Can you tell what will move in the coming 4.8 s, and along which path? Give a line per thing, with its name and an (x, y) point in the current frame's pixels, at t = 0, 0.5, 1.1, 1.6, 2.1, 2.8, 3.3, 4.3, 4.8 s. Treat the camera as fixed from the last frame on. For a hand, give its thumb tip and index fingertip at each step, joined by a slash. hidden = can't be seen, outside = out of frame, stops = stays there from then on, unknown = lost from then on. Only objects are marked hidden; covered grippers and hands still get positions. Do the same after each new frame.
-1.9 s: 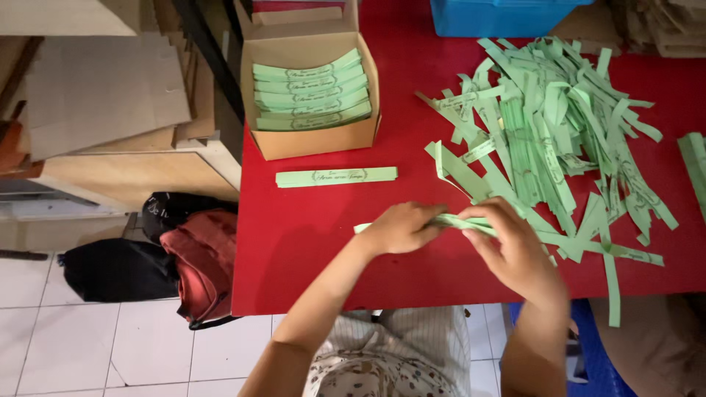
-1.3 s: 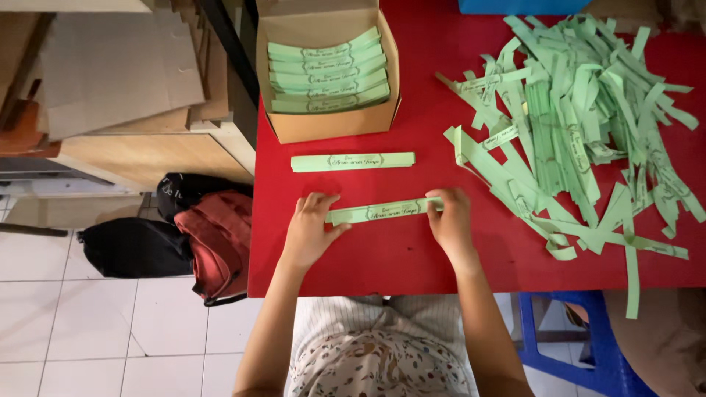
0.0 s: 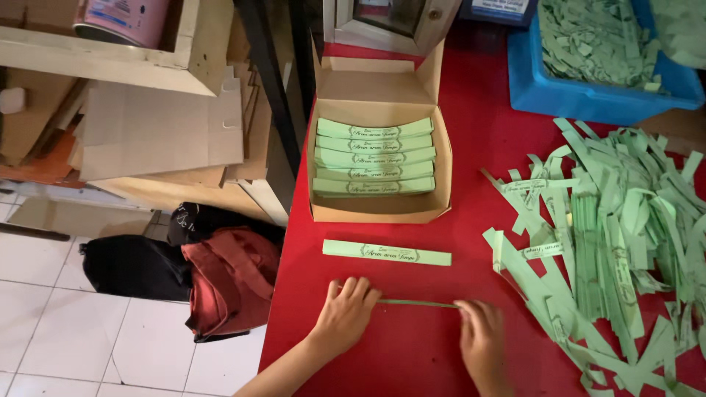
stack of green paper labels: (413, 302) (410, 304) (381, 163) (377, 157) (377, 159) (377, 159) hidden hidden hidden
left hand: (366, 302)/(375, 294) (352, 308)/(372, 297) (334, 158)/(339, 163) (333, 158)/(338, 164) (327, 165)/(331, 172) (331, 164)/(336, 170) (355, 276)/(357, 259) (340, 265)/(347, 248) (341, 270)/(348, 259)
right hand: (463, 315)/(459, 302) (475, 318)/(455, 288) (427, 163)/(416, 155) (419, 156)/(411, 160) (419, 158)/(415, 155) (416, 165)/(414, 166) (424, 276)/(421, 242) (424, 272)/(423, 251) (424, 280)/(424, 262)

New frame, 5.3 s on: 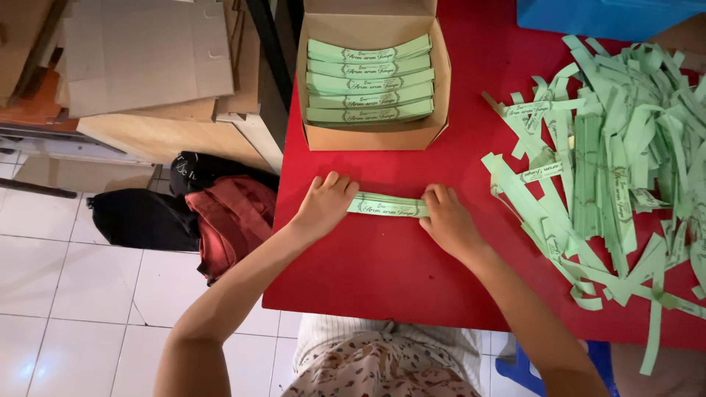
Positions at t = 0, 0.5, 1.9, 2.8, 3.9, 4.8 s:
stack of green paper labels: (386, 205) (385, 206) (381, 119) (375, 135) (376, 134) hidden
left hand: (339, 207)/(348, 194) (349, 208)/(345, 195) (315, 119)/(342, 87) (335, 125)/(348, 126) (340, 125)/(336, 134) unknown
right hand: (425, 219)/(424, 202) (422, 220)/(423, 196) (436, 112)/(418, 81) (406, 127)/(410, 137) (409, 129)/(411, 138) (457, 204)/(461, 202)

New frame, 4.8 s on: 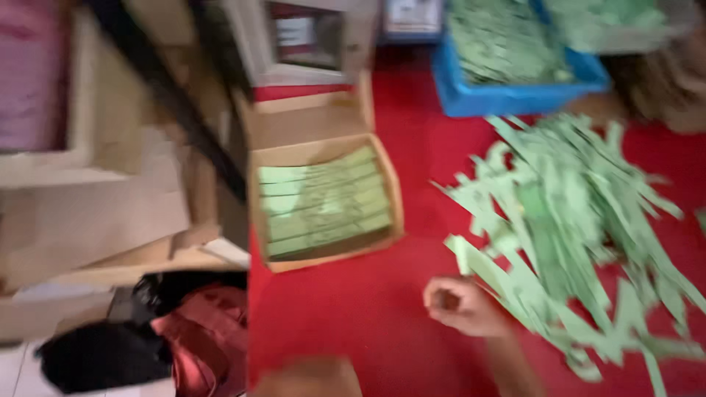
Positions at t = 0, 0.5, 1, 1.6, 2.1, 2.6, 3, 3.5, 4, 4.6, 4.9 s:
stack of green paper labels: hidden hidden hidden hidden (586, 255) (593, 264) (673, 366) (455, 348) (433, 341) (426, 348) (426, 354)
right hand: (426, 310)/(431, 306) (486, 360)/(470, 341) (574, 338)/(572, 332) (575, 305)/(591, 298) (596, 310)/(600, 291) (607, 310)/(612, 297) (682, 387)/(686, 361) (476, 355)/(469, 341) (482, 352)/(483, 332) (468, 352)/(466, 342) (464, 351)/(462, 343)

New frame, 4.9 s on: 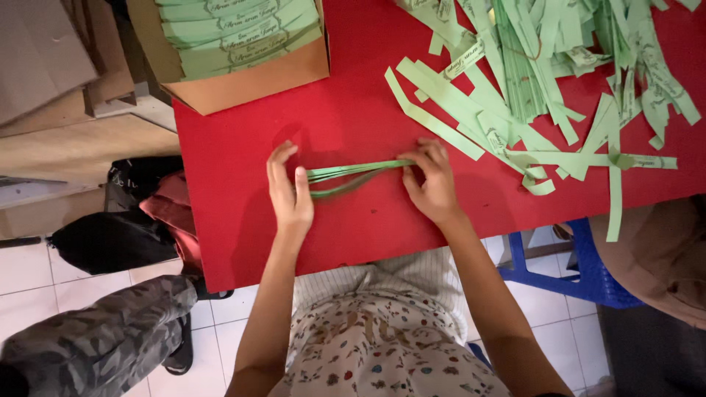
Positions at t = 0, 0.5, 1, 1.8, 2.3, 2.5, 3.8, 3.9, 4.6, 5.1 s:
stack of green paper labels: (360, 171) (363, 173) (376, 144) (365, 127) (364, 120) (361, 118) (376, 119) (373, 121) stops
left hand: (298, 168)/(296, 149) (334, 190)/(331, 178) (379, 131)/(395, 131) (376, 119)/(378, 120) (375, 125)/(368, 118) (372, 123)/(363, 115) (369, 124)/(367, 123) stops
right hand: (405, 167)/(400, 157) (410, 164)/(404, 156) (393, 99)/(379, 73) (368, 128)/(382, 109) (390, 120)/(395, 114) (402, 121)/(406, 114) (384, 121)/(389, 114) (374, 125)/(383, 113) (382, 130)/(391, 120) (372, 126)/(379, 113)

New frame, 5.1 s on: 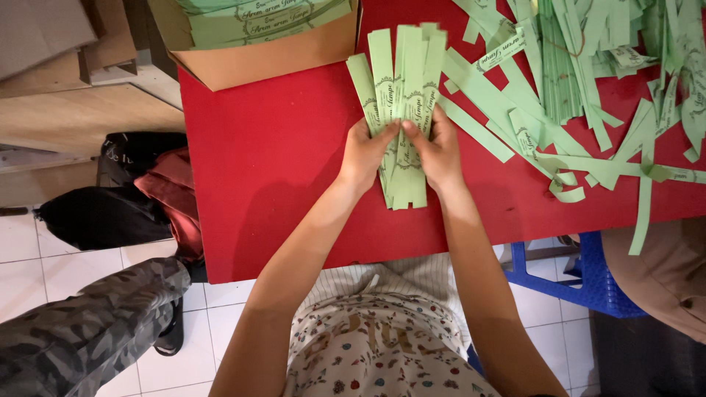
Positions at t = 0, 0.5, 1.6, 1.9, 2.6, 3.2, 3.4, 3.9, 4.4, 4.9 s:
left hand: (403, 117)/(399, 113) (397, 117)/(400, 118) (400, 118)/(397, 114) (393, 117)/(396, 111) (392, 117)/(397, 113) (400, 124)/(397, 122) (402, 120)/(393, 119) (396, 117)/(397, 118) (386, 121)/(395, 116) (371, 119)/(382, 119)

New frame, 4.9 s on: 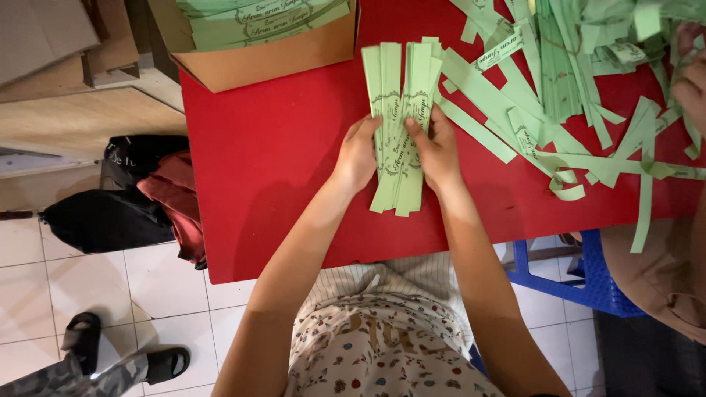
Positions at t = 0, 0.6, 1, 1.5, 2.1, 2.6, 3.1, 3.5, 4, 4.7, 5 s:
stack of green paper labels: (399, 126) (400, 126) (408, 132) (363, 159) (370, 161) (374, 155) (384, 157) (382, 151) (379, 151) (335, 125) (289, 94)
left hand: (370, 119)/(381, 119) (395, 114)/(400, 116) (400, 157)/(418, 111) (355, 169)/(365, 151) (327, 179)/(327, 158) (321, 171)/(323, 155) (333, 175)/(343, 151) (330, 173)/(343, 152) (329, 170)/(333, 151) (276, 140)/(275, 121) (228, 114)/(205, 97)
right hand: (404, 117)/(408, 100) (400, 117)/(405, 104) (411, 132)/(429, 99) (403, 172)/(399, 159) (406, 173)/(403, 150) (422, 162)/(423, 141) (436, 170)/(433, 136) (434, 170)/(426, 135) (441, 160)/(425, 141) (405, 128)/(387, 109) (346, 93)/(348, 65)

